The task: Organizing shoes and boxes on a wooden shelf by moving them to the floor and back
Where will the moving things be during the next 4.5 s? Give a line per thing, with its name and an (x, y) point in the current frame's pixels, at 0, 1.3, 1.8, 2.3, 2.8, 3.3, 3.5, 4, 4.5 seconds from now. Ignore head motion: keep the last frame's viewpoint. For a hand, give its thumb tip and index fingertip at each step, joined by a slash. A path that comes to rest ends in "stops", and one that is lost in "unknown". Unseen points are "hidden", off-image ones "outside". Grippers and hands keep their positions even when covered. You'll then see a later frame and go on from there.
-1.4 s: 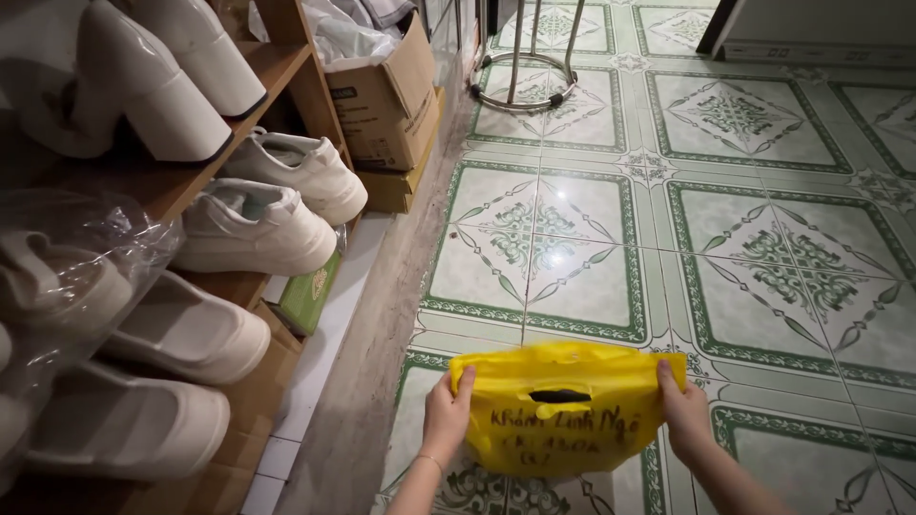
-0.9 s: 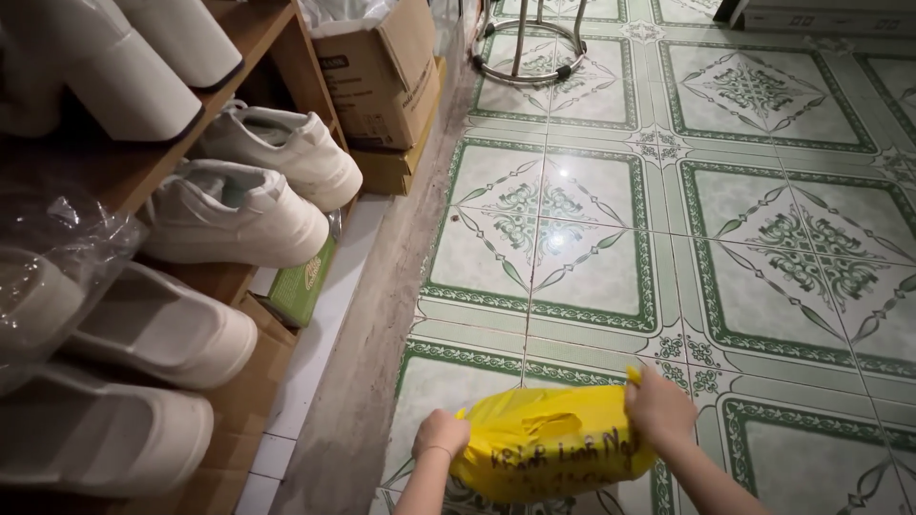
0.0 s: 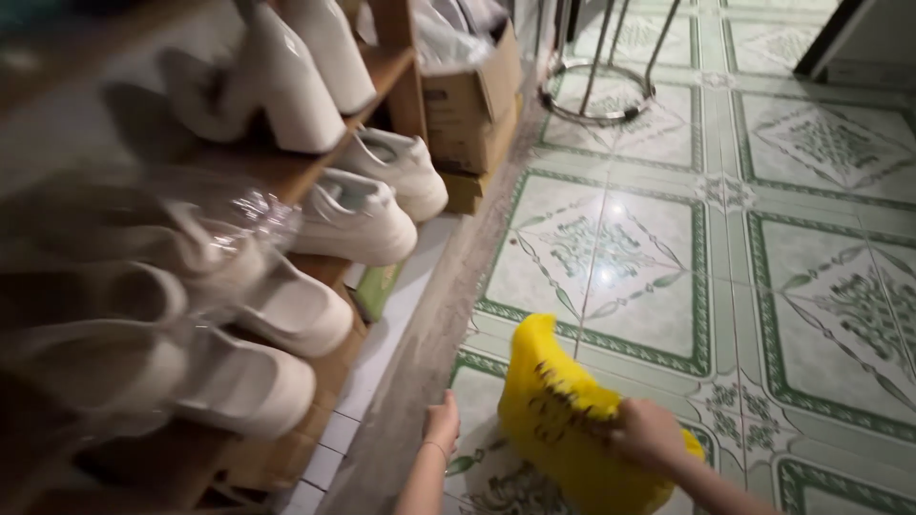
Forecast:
yellow plastic bag: (580, 426) outside outside outside outside outside outside outside outside
left hand: (447, 389)/(455, 415) outside outside outside outside outside outside outside outside
right hand: (617, 433)/(628, 428) outside outside outside outside outside outside outside outside

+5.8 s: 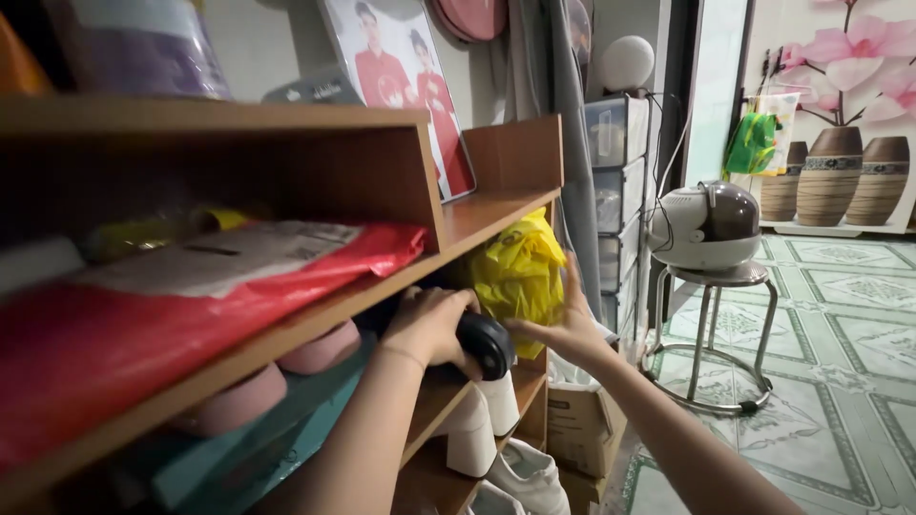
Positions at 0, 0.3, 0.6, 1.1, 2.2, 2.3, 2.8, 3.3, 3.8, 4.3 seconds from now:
black shoes: (481, 343) (452, 361) stops
left hand: (469, 383)/(474, 320) (460, 369)/(493, 291) outside/(652, 398) outside outside outside outside outside outside outside
right hand: (510, 330)/(573, 251) (607, 340)/(661, 272) outside/(861, 408) outside outside outside outside outside outside outside

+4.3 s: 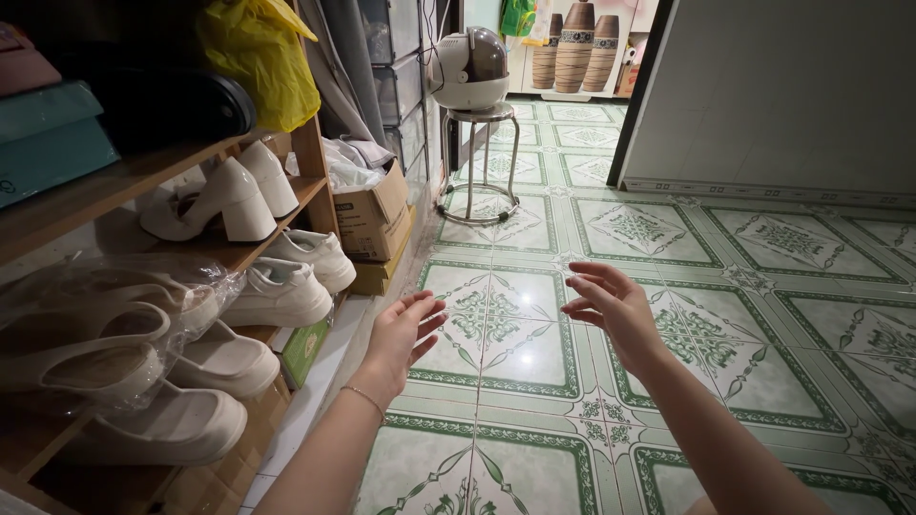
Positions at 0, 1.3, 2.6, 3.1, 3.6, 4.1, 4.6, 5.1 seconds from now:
pair of pink sandals: (24, 64) (24, 64) (24, 64) (24, 64) (24, 64) (24, 64) outside outside
left hand: (432, 297)/(432, 294) (428, 300)/(427, 296) (281, 327)/(274, 322) (271, 320)/(251, 308) (115, 149)/(94, 137) outside (20, 126)/outside outside
right hand: (574, 277)/(571, 264) (566, 276)/(564, 264) (448, 285)/(448, 277) (436, 286)/(437, 279) (272, 176)/(264, 156) outside outside (45, 148)/(4, 62)

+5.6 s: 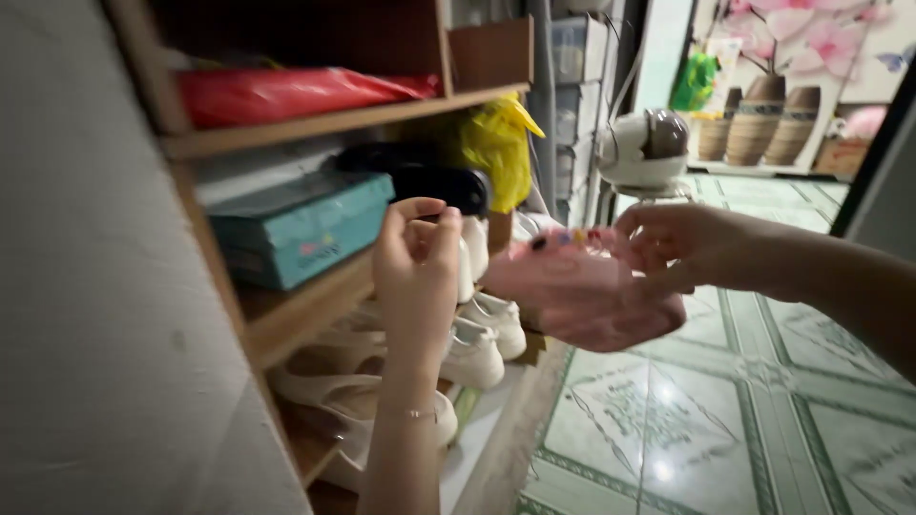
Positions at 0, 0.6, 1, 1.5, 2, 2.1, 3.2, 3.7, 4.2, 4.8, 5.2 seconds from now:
pair of pink sandals: (587, 289) (662, 494) outside stops
teal shoe box: (298, 226) (298, 226) (298, 226) (298, 226) (298, 226) (298, 226) (314, 231) (339, 241) (412, 257) (614, 402) (624, 482)
left hand: (449, 217)/(443, 216) (615, 369)/(612, 368) (585, 370)/(585, 370) (576, 341)/(573, 336) (486, 238)/(459, 225) (420, 235)/(383, 222) (290, 251)/(216, 269) (359, 239)/(262, 300) (410, 270)/(333, 304) (556, 404)/(539, 398) (587, 461)/(569, 453)
right hand: (634, 303)/(616, 279) (647, 489)/(654, 488) outside (621, 460)/(621, 451) (528, 310)/(518, 277) (459, 279)/(451, 234) (341, 250)/(312, 208) (433, 256)/(391, 212) (469, 309)/(443, 284) (746, 442)/(777, 377) (725, 504)/outside

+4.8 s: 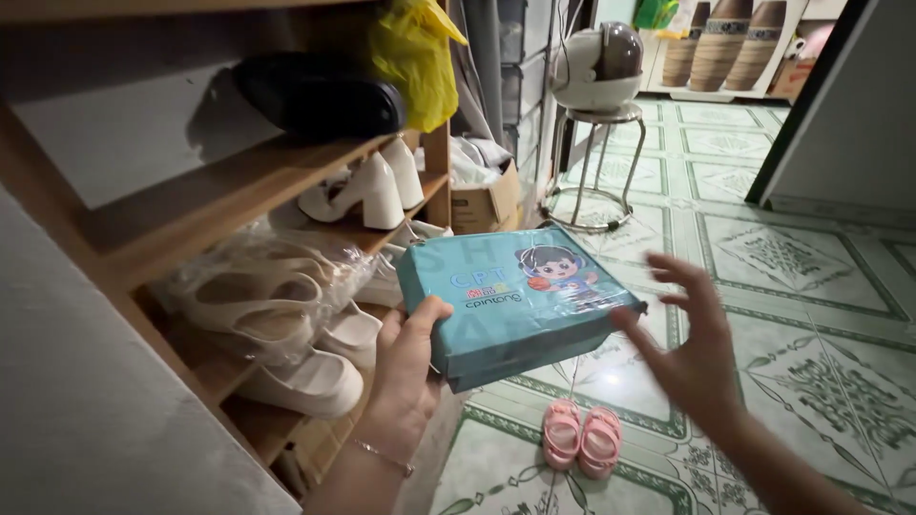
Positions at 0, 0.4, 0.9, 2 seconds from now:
teal shoe box: (515, 303) (534, 375) (545, 377) (583, 359)
left hand: (447, 303)/(438, 300) (488, 354)/(475, 350) (507, 345)/(486, 350) (464, 342)/(453, 338)
right hand: (608, 322)/(641, 264) (609, 382)/(575, 403) (594, 376)/(582, 393) (625, 364)/(644, 361)

